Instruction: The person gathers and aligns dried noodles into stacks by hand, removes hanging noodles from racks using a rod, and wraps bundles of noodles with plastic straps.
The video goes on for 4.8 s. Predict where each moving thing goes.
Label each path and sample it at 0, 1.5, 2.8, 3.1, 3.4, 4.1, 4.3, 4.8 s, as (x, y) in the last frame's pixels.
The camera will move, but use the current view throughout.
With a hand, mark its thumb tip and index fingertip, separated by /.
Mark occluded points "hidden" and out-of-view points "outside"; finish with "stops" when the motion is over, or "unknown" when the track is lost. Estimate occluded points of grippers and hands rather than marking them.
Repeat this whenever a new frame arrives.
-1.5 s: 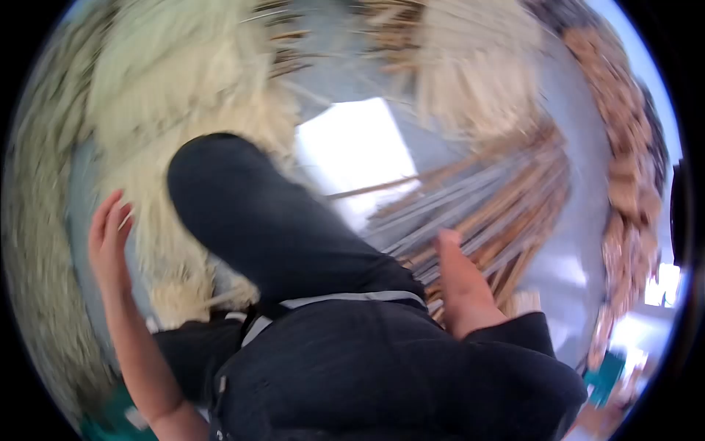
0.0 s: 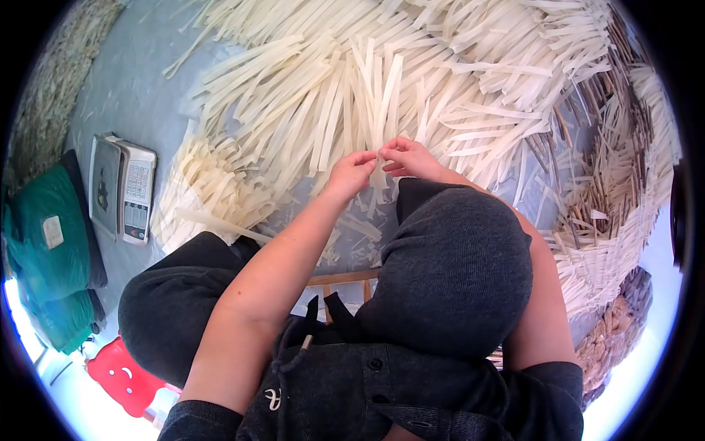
thick bundle of flat dried noodles: (319, 110) (319, 110) (319, 110) (321, 108) (330, 114) (348, 126) (351, 132) (358, 136)
single flat noodle strip: (388, 105) (378, 129) (368, 213) (369, 175) (368, 147) (368, 147) (368, 147) hidden
left hand: (375, 163)/(376, 156) (369, 186)/(375, 180) (259, 63)/(252, 46) (269, 62)/(250, 46) (282, 76)/(262, 56) (341, 118)/(313, 93) (335, 113)/(301, 81) (352, 128)/(330, 105)
right hand: (383, 151)/(384, 153) (469, 205)/(474, 208) (378, 167)/(355, 161) (386, 128)/(365, 112) (394, 123)/(417, 106) (374, 123)/(381, 123) (369, 126)/(373, 127) (366, 128)/(360, 127)

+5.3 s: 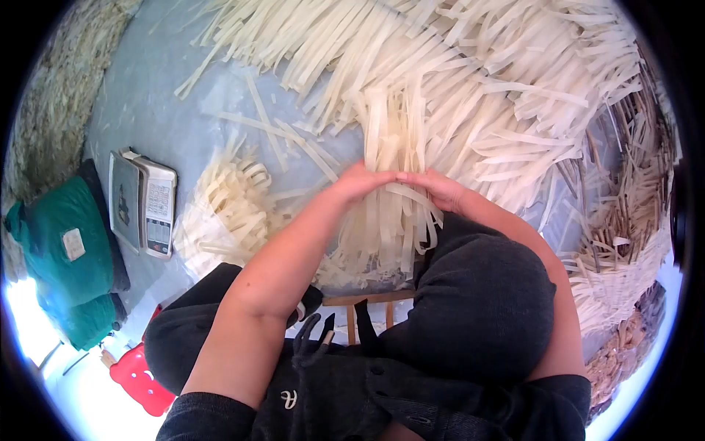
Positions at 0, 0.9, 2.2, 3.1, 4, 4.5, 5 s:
thick bundle of flat dried noodles: (391, 176) (352, 185) (362, 203) (359, 210) (356, 186) (356, 205) (354, 204)
single flat noodle strip: hidden (245, 256) (245, 256) (245, 256) (282, 224) (312, 200) hidden
left hand: (398, 175)/(390, 166) (334, 196)/(339, 190) (330, 201)/(316, 195) (329, 204)/(317, 195) (329, 197)/(312, 190) (316, 198)/(310, 191) (316, 200)/(308, 194)
right hand: (400, 177)/(389, 171) (348, 192)/(361, 170) (266, 143)/(272, 131) (267, 144)/(277, 132) (230, 263)/(231, 253) (301, 134)/(307, 128) (359, 201)/(367, 189)

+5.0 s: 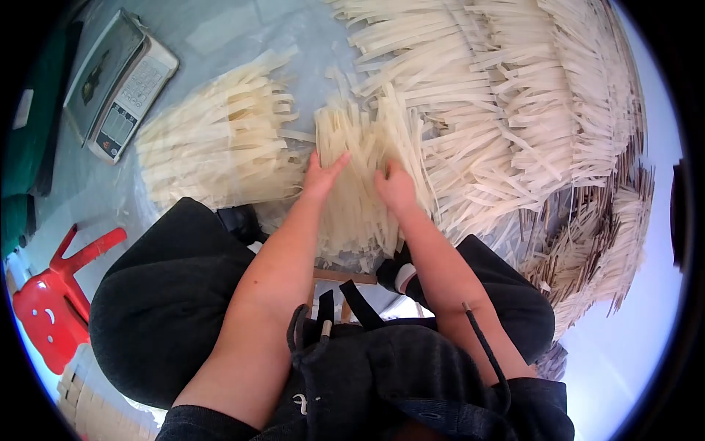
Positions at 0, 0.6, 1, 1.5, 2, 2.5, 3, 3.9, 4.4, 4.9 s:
thick bundle of flat dried noodles: (358, 176) (342, 174) (345, 171) (344, 173) (346, 175) (343, 179) (344, 182) (356, 171) (430, 251) (443, 351)
small bundle of flat dried noodles: hidden (403, 151) (415, 149) (410, 141) (410, 141) (415, 137) (423, 145) (423, 145) hidden hidden
left hand: (347, 154)/(325, 147) (348, 162)/(305, 147) (341, 161)/(301, 149) (341, 161)/(300, 150) (342, 158)/(298, 146) (341, 159)/(298, 146) (341, 158)/(298, 148) (355, 157)/(352, 154) (497, 233)/(459, 180) (493, 328)/(491, 275)
right hand: (377, 174)/(386, 166) (352, 184)/(354, 171) (416, 149)/(421, 143) (374, 147)/(378, 126) (364, 157)/(364, 140) (377, 131)/(392, 107) (382, 155)/(381, 140) (348, 179)/(363, 146) (421, 300)/(457, 168) (494, 403)/(517, 268)

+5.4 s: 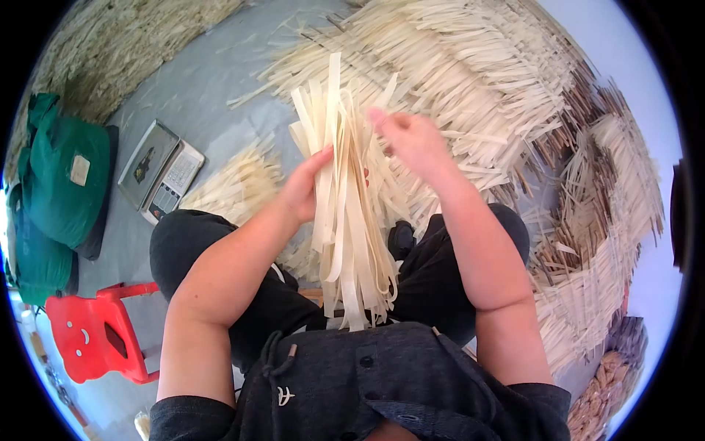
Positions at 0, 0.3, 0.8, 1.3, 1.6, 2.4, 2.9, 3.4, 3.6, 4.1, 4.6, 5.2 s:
thick bundle of flat dried noodles: (346, 193) (356, 195) (363, 208) (375, 212) (375, 212) (347, 160) (298, 143) (259, 116) (254, 127) (249, 167) (258, 189) (254, 161)
clear plastic bag of dried noodles: (233, 190) (233, 190) (233, 190) (233, 190) (233, 190) (233, 190) (233, 190) (233, 190) (233, 190) (208, 199) (212, 186) (211, 185)
left hand: (325, 145)/(355, 153) (337, 141)/(372, 146) (344, 158)/(368, 165) (361, 162)/(386, 169) (365, 161)/(390, 170) (348, 127)/(359, 133) (297, 123)/(309, 119) (251, 110)/(265, 89) (233, 144)/(250, 127) (229, 190)/(231, 190) (197, 182)/(198, 180) (215, 175)/(218, 175)
right hand: (371, 117)/(387, 129) (387, 94)/(387, 90) (371, 141)/(371, 138) (380, 107)/(385, 98) (372, 93)/(363, 92) (330, 200)/(352, 133) (291, 199)/(300, 134) (249, 142)/(252, 119) (242, 152)/(245, 130) (265, 184)/(260, 154) (281, 193)/(257, 175) (250, 163)/(231, 157)

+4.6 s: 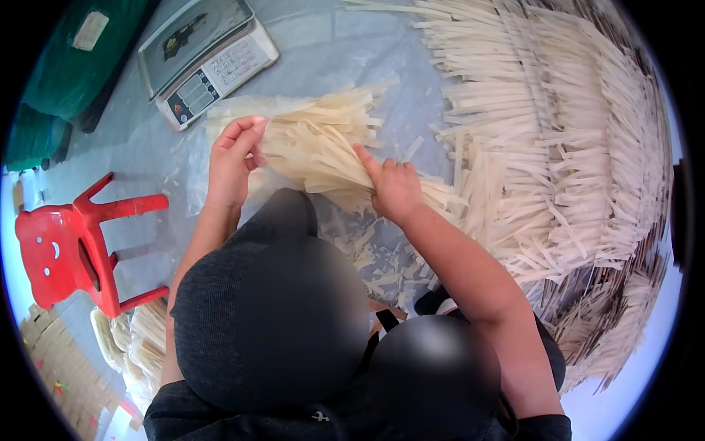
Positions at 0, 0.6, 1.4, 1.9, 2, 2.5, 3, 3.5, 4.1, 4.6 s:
thick bundle of flat dried noodles: (352, 165) (378, 135) hidden hidden hidden hidden hidden hidden hidden hidden
small bundle of flat dried noodles: (481, 198) (481, 198) (481, 198) (481, 198) (481, 198) (481, 198) (481, 198) (476, 207) (472, 197) (450, 187)
clear plastic bag of dried noodles: (286, 143) (287, 144) (299, 143) (303, 150) (302, 148) (302, 150) (312, 144) (329, 143) stops
left hand: (262, 127)/(264, 120) (305, 138)/(308, 133) (330, 162)/(332, 149) (183, 138)/(182, 134) (209, 147)/(215, 147) (196, 125)/(201, 129) (224, 131)/(226, 131) (305, 117)/(313, 101) (453, 203)/(420, 182) (440, 209)/(414, 177)
right hand: (382, 189)/(361, 146) (368, 132)/(340, 104) (391, 137)/(408, 128) (422, 99)/(426, 101) (374, 109)/(384, 110) (387, 69)/(391, 73) (393, 105)/(395, 108) (473, 228)/(491, 229) (447, 222)/(470, 216) (467, 217)/(469, 213)

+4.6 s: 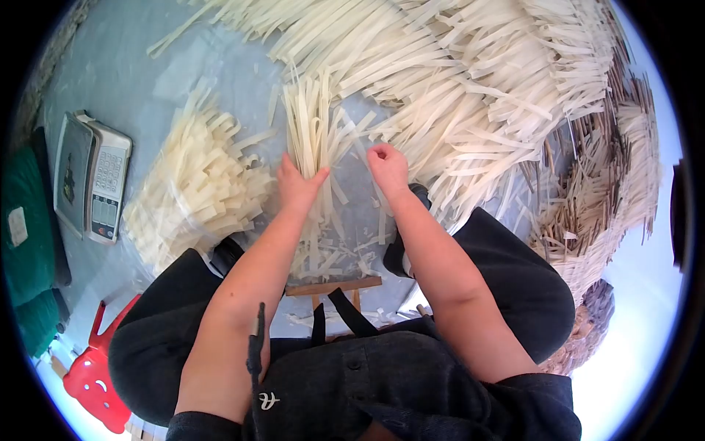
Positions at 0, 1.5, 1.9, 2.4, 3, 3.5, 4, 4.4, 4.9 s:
small bundle of flat dried noodles: (311, 149) outside outside outside outside outside outside outside outside
left hand: (328, 171)/(286, 157) (357, 406)/(369, 346) (416, 401)/(430, 352) (411, 396)/(425, 348) (404, 350)/(418, 290) (412, 370)/(423, 317) (413, 412)/(449, 310) (350, 439)/(418, 305) (376, 376)/(388, 284)

